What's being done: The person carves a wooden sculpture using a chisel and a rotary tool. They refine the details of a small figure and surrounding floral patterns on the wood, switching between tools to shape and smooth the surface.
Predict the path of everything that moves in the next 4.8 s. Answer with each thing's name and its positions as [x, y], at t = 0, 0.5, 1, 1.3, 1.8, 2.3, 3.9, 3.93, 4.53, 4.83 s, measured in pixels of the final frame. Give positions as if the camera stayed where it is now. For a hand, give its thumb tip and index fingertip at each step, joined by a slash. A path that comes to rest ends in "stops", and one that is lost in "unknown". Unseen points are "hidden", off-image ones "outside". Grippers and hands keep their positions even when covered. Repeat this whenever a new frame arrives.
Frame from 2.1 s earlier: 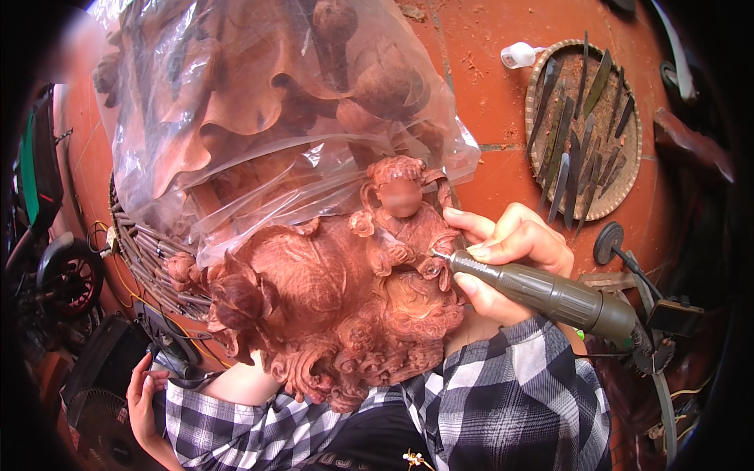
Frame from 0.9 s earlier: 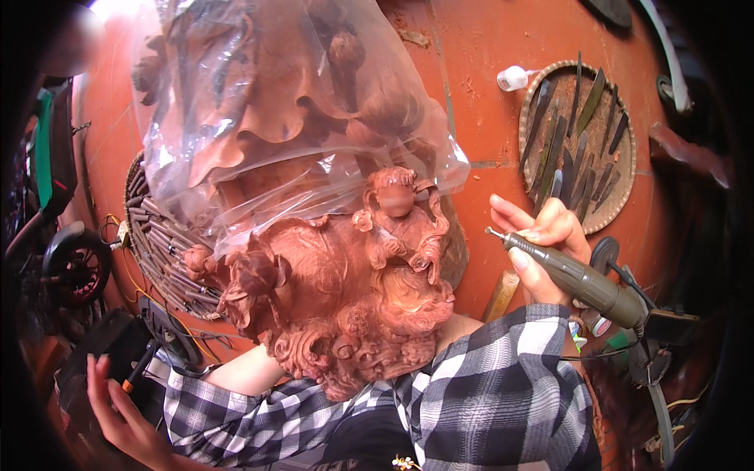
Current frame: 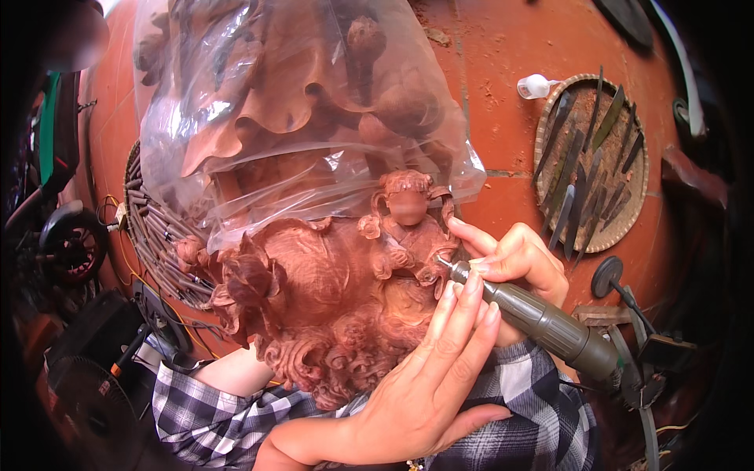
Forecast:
olive-green rotary carving tool: [537, 318] [533, 315] [546, 309] [547, 309] [541, 308] [548, 303] [543, 305] [543, 302] [553, 306] [559, 305]
left hand: [503, 416]/[491, 301] [504, 416]/[488, 299] [509, 409]/[504, 295] [510, 414]/[504, 300] [506, 408]/[498, 299] [510, 402]/[509, 297] [505, 403]/[499, 300] [505, 400]/[499, 298] [510, 410]/[514, 304] [506, 411]/[525, 315]
right hand: [450, 279]/[477, 271] [448, 289]/[475, 269] [463, 265]/[492, 267] [462, 276]/[492, 269] [456, 264]/[485, 269] [467, 259]/[496, 265] [454, 273]/[485, 265] [454, 272]/[486, 264] [472, 283]/[501, 267] [472, 271]/[508, 264]

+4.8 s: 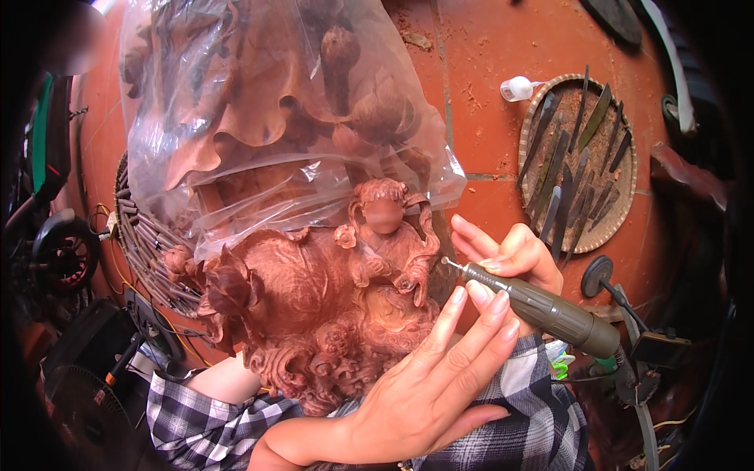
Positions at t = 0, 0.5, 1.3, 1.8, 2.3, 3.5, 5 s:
olive-green rotary carving tool: [543, 309] [520, 313] [534, 305] [527, 300] stops
left hand: [493, 414]/[507, 320] [481, 411]/[481, 318] [497, 403]/[496, 305] [486, 401]/[496, 306] [489, 400]/[501, 305] [489, 400]/[497, 305] [485, 398]/[494, 305]
right hand: [454, 276]/[490, 269] [428, 279]/[461, 276] [448, 285]/[477, 268] [441, 289]/[469, 265] [456, 290]/[483, 270] [463, 297]/[479, 267] [450, 289]/[473, 264]

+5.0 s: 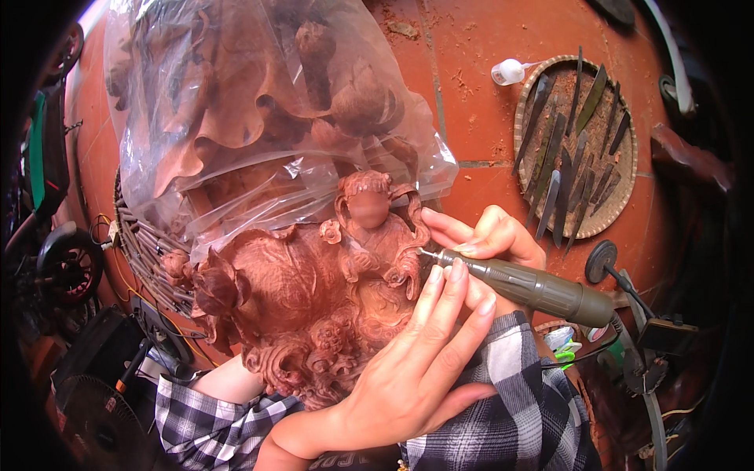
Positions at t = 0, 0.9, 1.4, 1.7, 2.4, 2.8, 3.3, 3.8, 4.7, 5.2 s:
olive-green rotary carving tool: [529, 287] [533, 286] [531, 285] [533, 286] [543, 294] [560, 306] [519, 285] [536, 294] [524, 302] [532, 292]
left hand: [485, 392]/[490, 296] [494, 388]/[496, 296] [492, 388]/[491, 296] [497, 389]/[496, 295] [488, 389]/[504, 302] [485, 385]/[490, 318] [468, 376]/[481, 331] outside/[485, 368] [412, 457]/[435, 345] [453, 446]/[478, 322]
right hand: [444, 281]/[468, 255] [453, 274]/[477, 252] [448, 275]/[471, 254] [453, 276]/[476, 253] [461, 284]/[481, 255] [499, 266]/[527, 268] [449, 270]/[474, 264] [441, 280]/[467, 269] [415, 281]/[447, 272] [429, 280]/[465, 266]

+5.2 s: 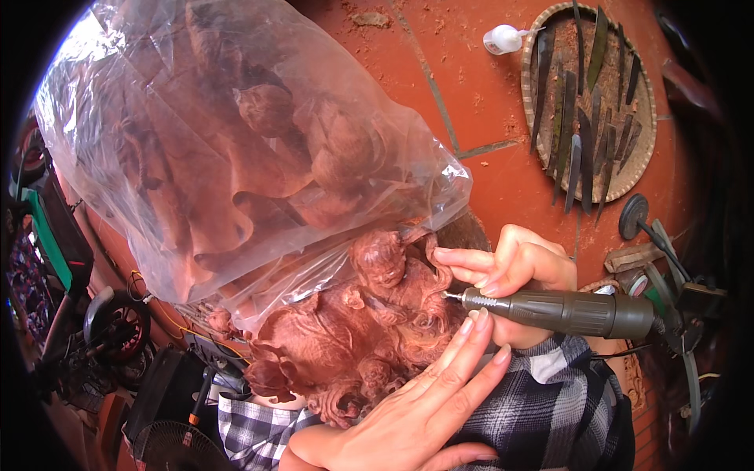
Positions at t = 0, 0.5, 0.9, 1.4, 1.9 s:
right hand: [455, 313]/[490, 289] [447, 304]/[489, 289] [466, 285]/[496, 284] [455, 310]/[496, 284] [466, 281]/[495, 280]

